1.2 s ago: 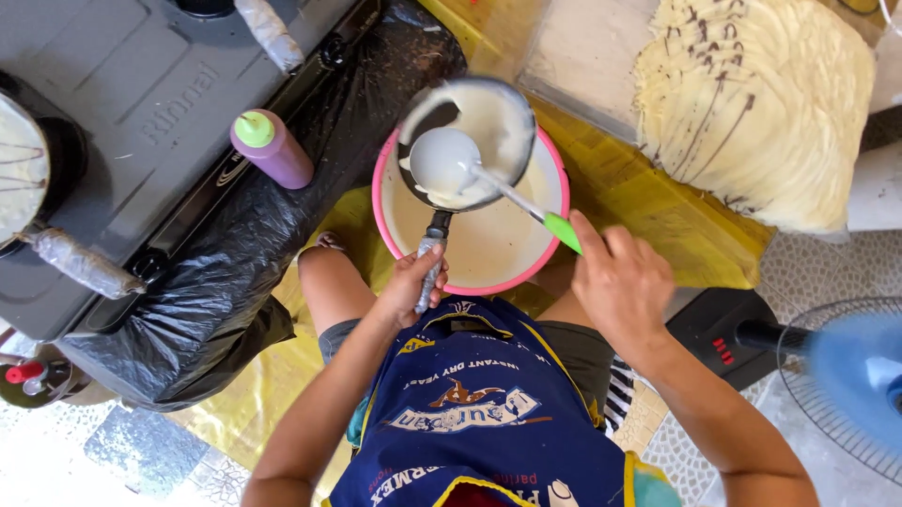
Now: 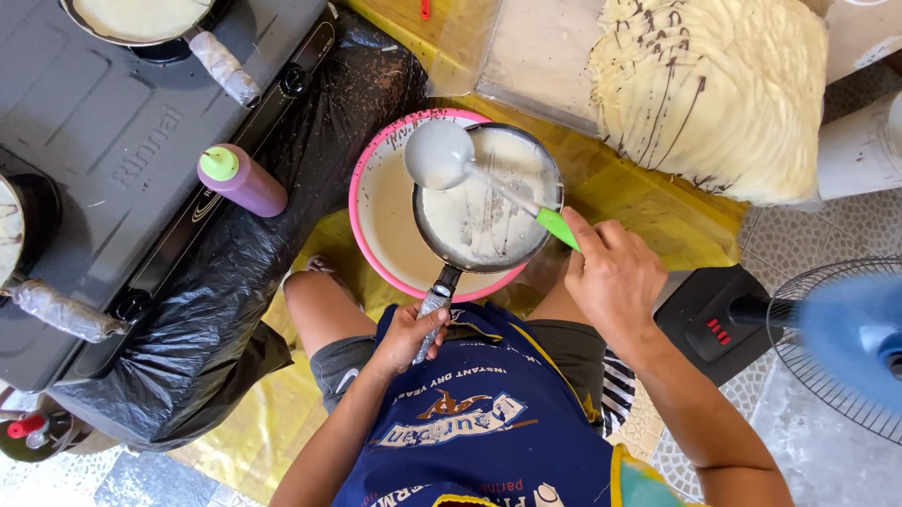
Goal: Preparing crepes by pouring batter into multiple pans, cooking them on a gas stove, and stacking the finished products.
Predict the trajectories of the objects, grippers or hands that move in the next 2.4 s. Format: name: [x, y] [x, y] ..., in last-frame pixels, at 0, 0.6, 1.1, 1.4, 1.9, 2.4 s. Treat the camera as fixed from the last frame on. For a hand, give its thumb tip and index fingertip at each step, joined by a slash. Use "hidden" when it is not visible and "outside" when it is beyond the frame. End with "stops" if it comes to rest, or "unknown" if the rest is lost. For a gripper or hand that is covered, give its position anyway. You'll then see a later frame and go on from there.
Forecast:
small frying pan with wrapped handle: [488, 199] [435, 191] [434, 202] [415, 187] [309, 45] outside
ladle with green handle: [493, 182] [511, 252] [504, 270] [518, 271] stops
small frying pan with wrapped handle: [147, 17] [147, 17] [147, 17] [147, 17] outside outside
left hand: [447, 310]/[445, 321] [374, 284]/[354, 297] [379, 287]/[362, 297] [388, 284]/[365, 293] [327, 164]/[333, 182] [200, 46]/[218, 56]
right hand: [587, 243]/[566, 217] [543, 282]/[550, 278] [521, 289]/[519, 279] [423, 167]/[418, 152] outside/[195, 6] [560, 67]/[528, 70]

